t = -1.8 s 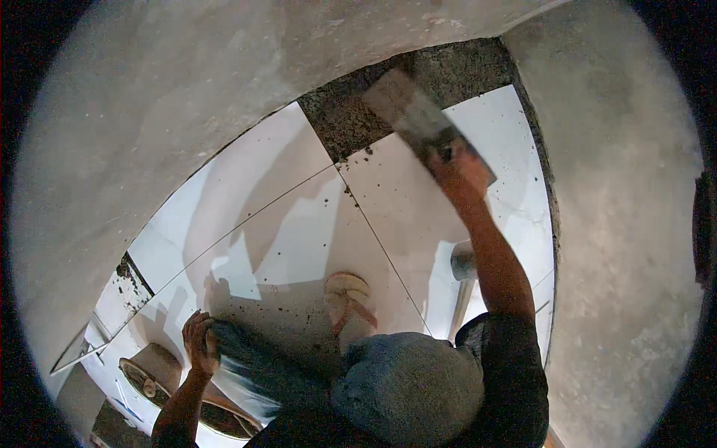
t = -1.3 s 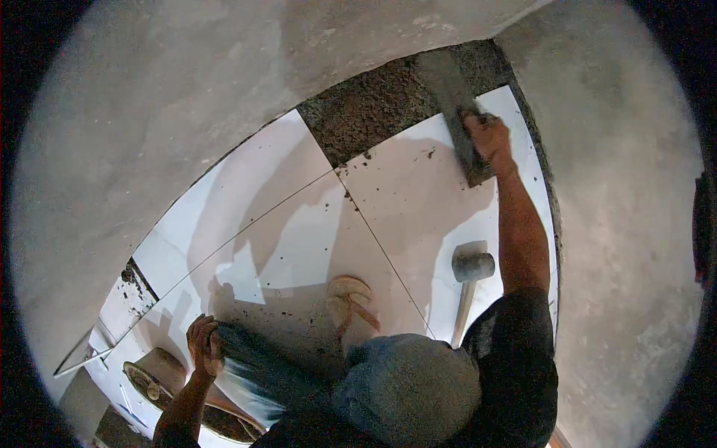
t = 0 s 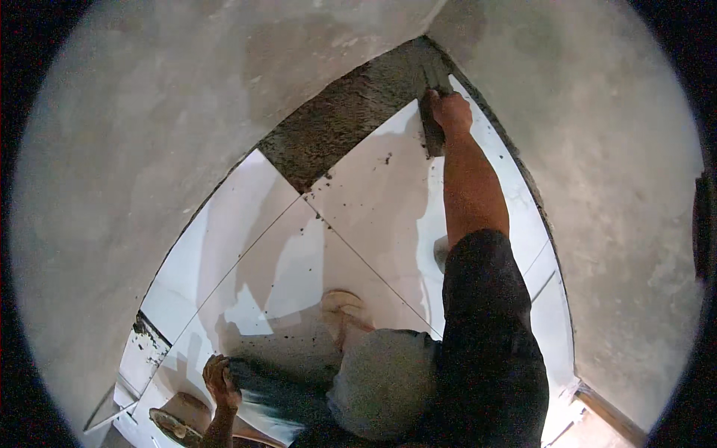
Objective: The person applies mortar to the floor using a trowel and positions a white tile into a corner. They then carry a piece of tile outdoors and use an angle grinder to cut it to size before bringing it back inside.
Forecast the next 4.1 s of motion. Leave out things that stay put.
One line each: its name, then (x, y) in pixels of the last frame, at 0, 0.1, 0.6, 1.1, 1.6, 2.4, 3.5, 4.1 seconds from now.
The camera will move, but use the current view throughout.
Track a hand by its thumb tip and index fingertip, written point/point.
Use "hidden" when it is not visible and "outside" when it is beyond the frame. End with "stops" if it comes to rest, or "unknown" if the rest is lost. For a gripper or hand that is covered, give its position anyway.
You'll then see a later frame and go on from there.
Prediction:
long rectangular flat trowel: (434, 103) (437, 102) (447, 91) (353, 166) (450, 138) (417, 108) (387, 92) (397, 91)
right hand: (430, 94)/(448, 103) (436, 100)/(453, 110) (444, 86)/(458, 89) (357, 160)/(379, 150) (455, 132)/(461, 143) (413, 94)/(425, 109) (380, 79)/(388, 84) (377, 82)/(393, 83)

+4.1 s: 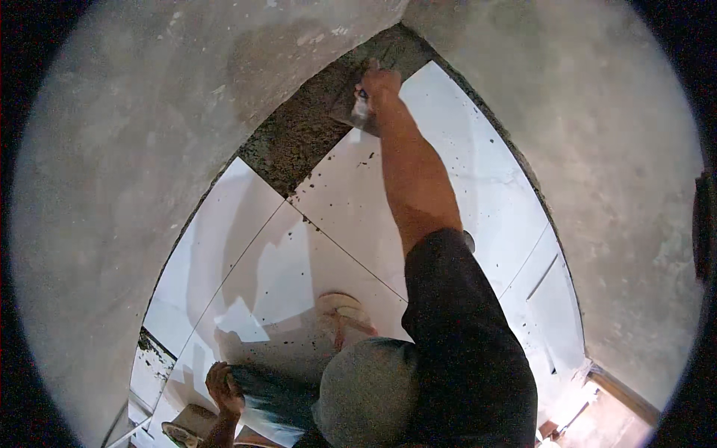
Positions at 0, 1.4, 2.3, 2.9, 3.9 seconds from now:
long rectangular flat trowel: (375, 84) (382, 130) (411, 92) (389, 87) (317, 178)
right hand: (354, 77)/(371, 76) (384, 121)/(397, 113) (411, 90)/(418, 100) (376, 75)/(390, 74) (319, 175)/(343, 156)

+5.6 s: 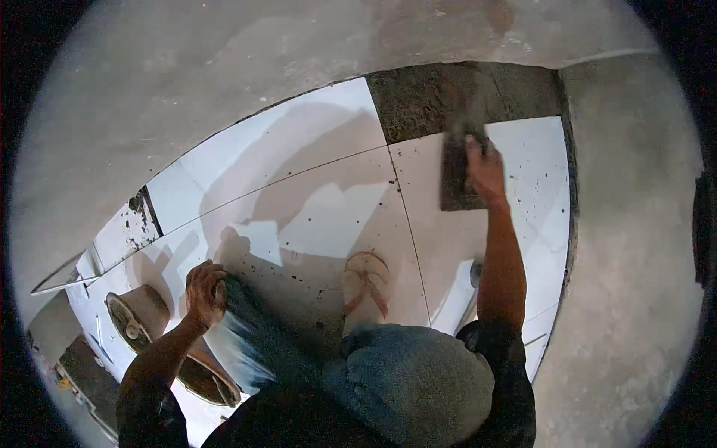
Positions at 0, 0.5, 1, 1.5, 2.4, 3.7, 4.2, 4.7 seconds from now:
long rectangular flat trowel: (464, 140) (502, 142) (536, 135) (395, 150) (382, 152) (487, 183) (401, 162) (262, 207)
left hand: (222, 285)/(222, 276) (221, 283)/(221, 276) (224, 281)/(224, 273) (221, 286)/(221, 277) (291, 143)/(268, 124) (331, 296)/(336, 277) (225, 343)/(204, 325) (233, 357)/(210, 340)
right hand: (462, 141)/(475, 142) (494, 145)/(507, 149) (536, 138)/(542, 136) (403, 156)/(425, 148) (389, 163)/(413, 155) (476, 191)/(492, 194) (391, 172)/(426, 160) (257, 236)/(276, 211)

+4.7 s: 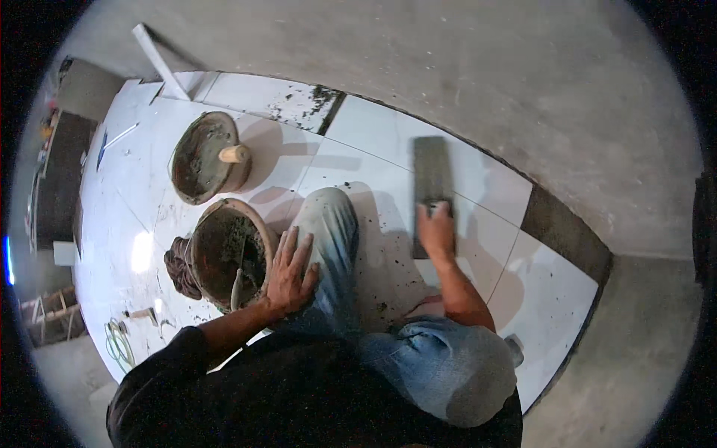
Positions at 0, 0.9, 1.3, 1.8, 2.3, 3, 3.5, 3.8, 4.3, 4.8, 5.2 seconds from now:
long rectangular flat trowel: (432, 196) (506, 201) (189, 215) (111, 252) (182, 263) stops
left hand: (314, 265)/(310, 235) (344, 166)/(334, 163) (202, 244)/(227, 242) (118, 255)/(126, 261) (185, 258)/(177, 265) (234, 283)/(236, 280) (262, 278)/(241, 277) (259, 276)/(239, 275) (256, 276)/(235, 277) (267, 278)/(242, 268) (269, 273)/(246, 266)
right hand: (417, 209)/(435, 207) (513, 235)/(534, 218) (235, 240)/(217, 225) (378, 213)/(364, 179) (516, 247)/(525, 231) (532, 315)/(541, 303) (566, 264)/(576, 257) (544, 195)/(549, 189) (533, 189)/(548, 193) (543, 201)/(550, 202) (572, 215)/(562, 201)

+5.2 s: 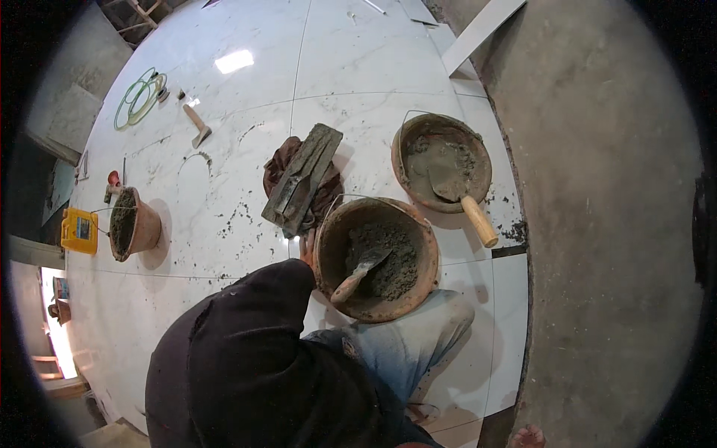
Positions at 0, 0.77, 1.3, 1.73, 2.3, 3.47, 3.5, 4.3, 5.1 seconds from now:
left hand: (334, 261)/(325, 234) (325, 264)/(318, 240) (322, 264)/(316, 241) (335, 269)/(332, 247) (334, 267)/(335, 245) (331, 250)/(334, 233) (329, 249)/(332, 232) (312, 253)/(313, 236) (354, 189)/(352, 168)
right hand: (526, 441)/(527, 430) (521, 421)/(521, 421) (522, 426)/(527, 419) (530, 421)/(524, 429) outside outside outside outside/(456, 447) (511, 62)/(517, 74)

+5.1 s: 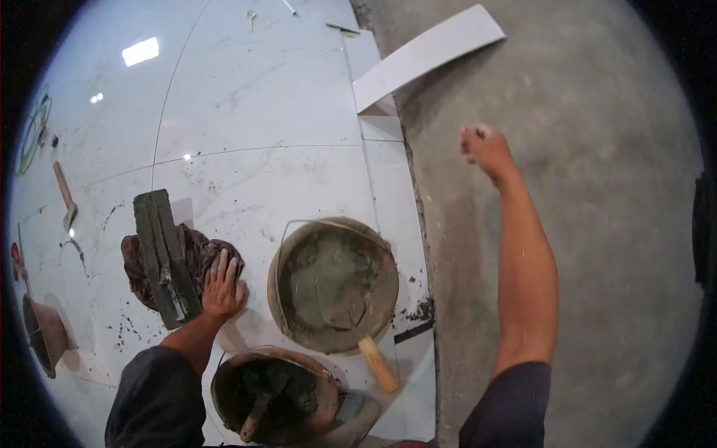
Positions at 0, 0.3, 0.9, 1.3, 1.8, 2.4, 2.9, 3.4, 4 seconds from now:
long narrow white tile: (430, 52) (420, 51) (453, 42) (558, 419) outside outside outside stops
left hand: (240, 286)/(234, 259) (238, 291)/(232, 263) (235, 289)/(231, 261) (209, 243)/(215, 226) outside outside (399, 441)/(415, 436) (413, 443)/(410, 428) (410, 442)/(410, 429)
right hand: (465, 130)/(468, 146) (456, 52)/(464, 69) (488, 41)/(488, 52) (631, 411)/(624, 400) outside outside outside outside outside

